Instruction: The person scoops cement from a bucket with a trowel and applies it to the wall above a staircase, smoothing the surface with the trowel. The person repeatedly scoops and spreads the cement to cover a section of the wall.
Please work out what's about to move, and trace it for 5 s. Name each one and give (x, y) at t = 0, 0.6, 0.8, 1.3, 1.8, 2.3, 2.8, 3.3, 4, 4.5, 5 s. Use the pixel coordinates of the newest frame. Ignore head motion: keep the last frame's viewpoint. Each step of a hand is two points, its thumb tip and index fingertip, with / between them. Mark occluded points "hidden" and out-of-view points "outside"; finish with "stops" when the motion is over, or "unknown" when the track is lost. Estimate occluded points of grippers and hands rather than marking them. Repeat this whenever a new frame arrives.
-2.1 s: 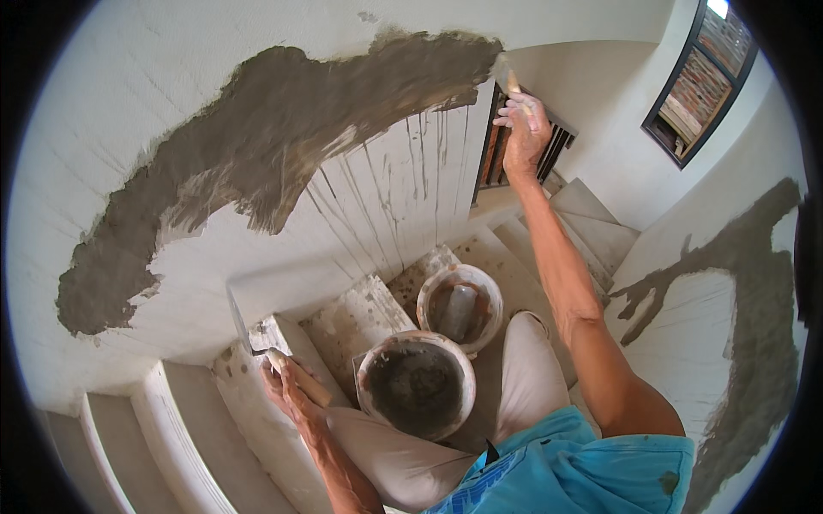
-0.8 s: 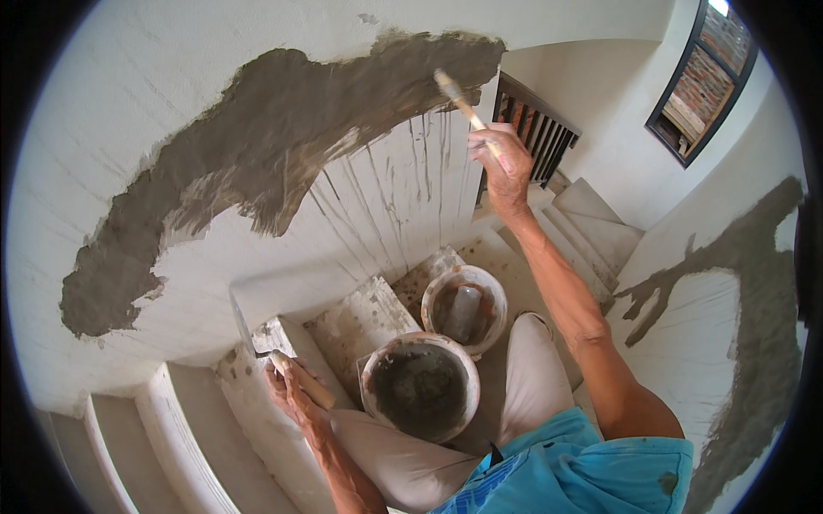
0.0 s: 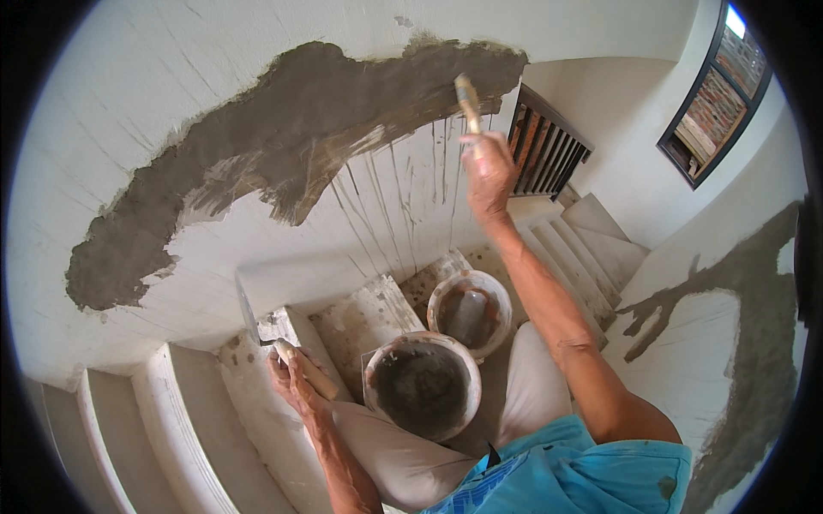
wooden-handled paintbrush: (471, 113) (387, 167) (364, 191) (316, 213) (310, 238) (306, 237) (306, 251) (318, 277) (229, 220) (235, 229) (266, 193)
right hand: (466, 154)/(461, 140) (402, 212)/(391, 203) (385, 236)/(375, 229) (344, 259)/(329, 256) (343, 279)/(329, 278) (341, 277)/(331, 277) (341, 284)/(330, 285) (353, 310)/(343, 303) (261, 252)/(251, 251) (282, 255)/(267, 264) (309, 234)/(291, 237)

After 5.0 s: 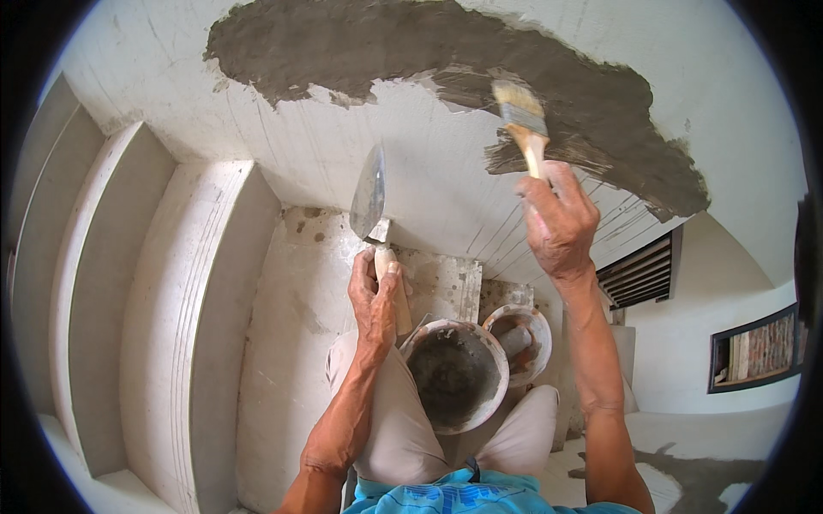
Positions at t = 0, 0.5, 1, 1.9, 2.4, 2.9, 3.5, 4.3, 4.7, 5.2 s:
wooden-handled paintbrush: (527, 134) (527, 139) (544, 231) (470, 359) (525, 298) (541, 125) (500, 148) (535, 172) (451, 119) (479, 113)
right hand: (526, 195)/(521, 185) (526, 201)/(525, 192) (559, 271)/(554, 258) (469, 369)/(467, 364) (559, 315)/(547, 307) (557, 175)/(553, 155) (518, 211)/(496, 189) (548, 224)/(534, 207) (482, 171)/(466, 159) (507, 173)/(490, 154)

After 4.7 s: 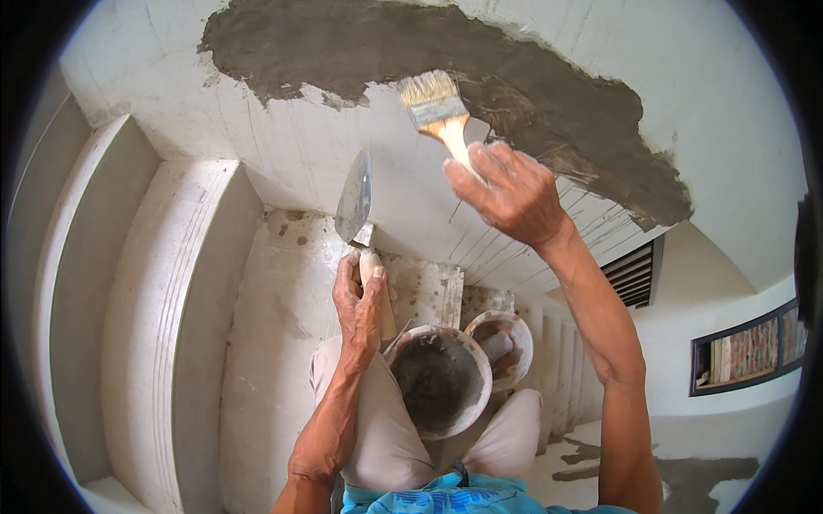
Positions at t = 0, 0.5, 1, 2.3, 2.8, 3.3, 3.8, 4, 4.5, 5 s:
wooden-handled paintbrush: (445, 126) (474, 121) (509, 134) (458, 334) (458, 358) (493, 363) (512, 351) (505, 346) hidden hidden
steel trowel with wooden handle: (351, 236) (353, 237) (345, 236) (320, 234) (286, 253) (302, 236) (318, 238) (325, 236) (431, 266) (507, 331)
left hand: (381, 269)/(367, 253) (384, 268)/(369, 252) (379, 269)/(368, 255) (354, 256)/(350, 248) (317, 255)/(322, 253) (332, 248)/(327, 238) (335, 250)/(339, 242) (346, 250)/(342, 236) (446, 293)/(443, 278) (410, 315)/(398, 303)
right hand: (473, 178)/(458, 166) (498, 181)/(483, 162) (519, 194)/(506, 173) (475, 346)/(472, 337) (469, 366)/(468, 356) (514, 374)/(510, 366) (519, 348)/(517, 346) (508, 347)/(507, 345) (462, 314)/(449, 291) (516, 368)/(507, 356)

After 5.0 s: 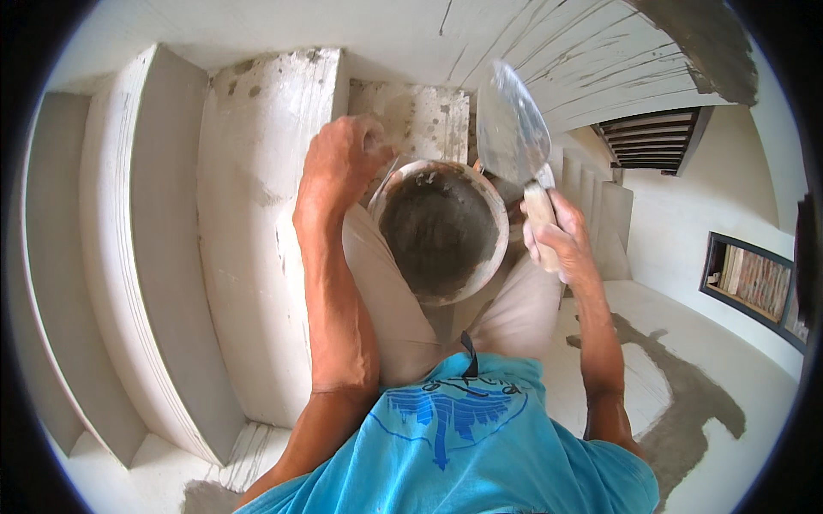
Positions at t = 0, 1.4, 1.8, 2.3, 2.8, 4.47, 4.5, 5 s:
steel trowel with wooden handle: (525, 170) (455, 233) (448, 236) (446, 236) (445, 234) (486, 248) (487, 248) (497, 244)
left hand: (390, 152)/(375, 139) (377, 131)/(359, 120) (379, 130)/(360, 117) (379, 131)/(355, 117) (376, 133)/(355, 120) (372, 131)/(345, 117) (372, 130)/(345, 117) (365, 129)/(341, 115)
right hand: (538, 222)/(525, 203) (496, 245)/(498, 240) (484, 249)/(482, 241) (483, 245)/(467, 222) (483, 241)/(471, 223) (526, 265)/(518, 239) (527, 266)/(520, 238) (522, 261)/(522, 241)

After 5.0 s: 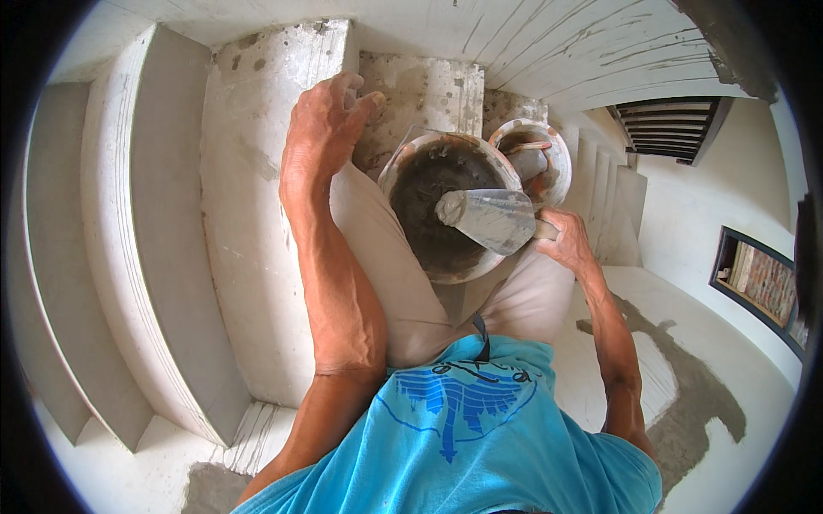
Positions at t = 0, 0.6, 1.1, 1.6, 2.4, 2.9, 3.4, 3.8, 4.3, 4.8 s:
steel trowel with wooden handle: (513, 224) (522, 220) (526, 219) (563, 90) outside outside outside outside outside outside
left hand: (379, 97)/(353, 83) (380, 100)/(354, 87) (377, 120)/(358, 104) (374, 108)/(353, 94) (377, 106)/(357, 89) stops
right hand: (538, 242)/(539, 222) (536, 231)/(538, 214) (529, 248)/(532, 223) (561, 140)/(569, 121) outside/(594, 6) outside (640, 7)/(616, 4) outside outside (657, 36)/(628, 26)

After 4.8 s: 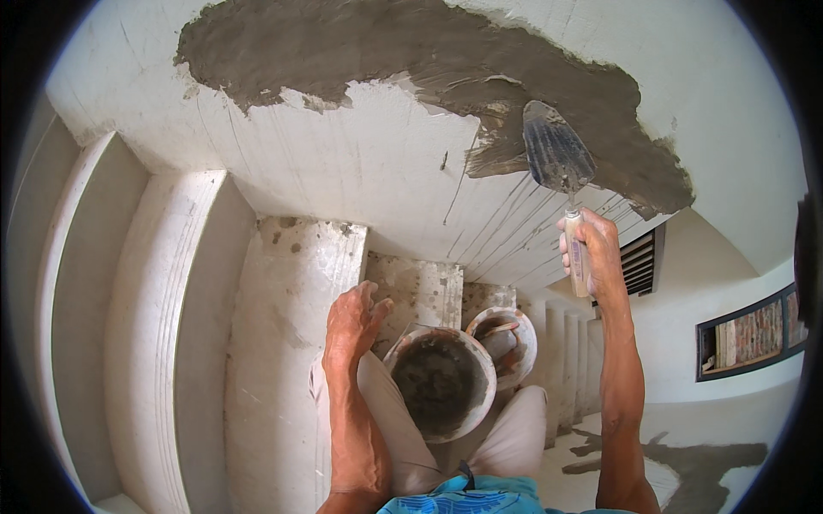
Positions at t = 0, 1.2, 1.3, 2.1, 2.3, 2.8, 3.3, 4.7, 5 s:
steel trowel with wooden handle: (567, 176) (512, 157) (514, 157) (563, 181) (528, 159) (549, 156) (528, 133) (548, 165) (520, 159)
right hand: (578, 226)/(559, 225) (530, 202)/(516, 208) (532, 202)/(519, 209) (580, 225)/(562, 222) (552, 209)/(532, 207) (566, 204)/(549, 205) (555, 182)/(538, 180) (566, 209)/(548, 205) (545, 206)/(526, 204)

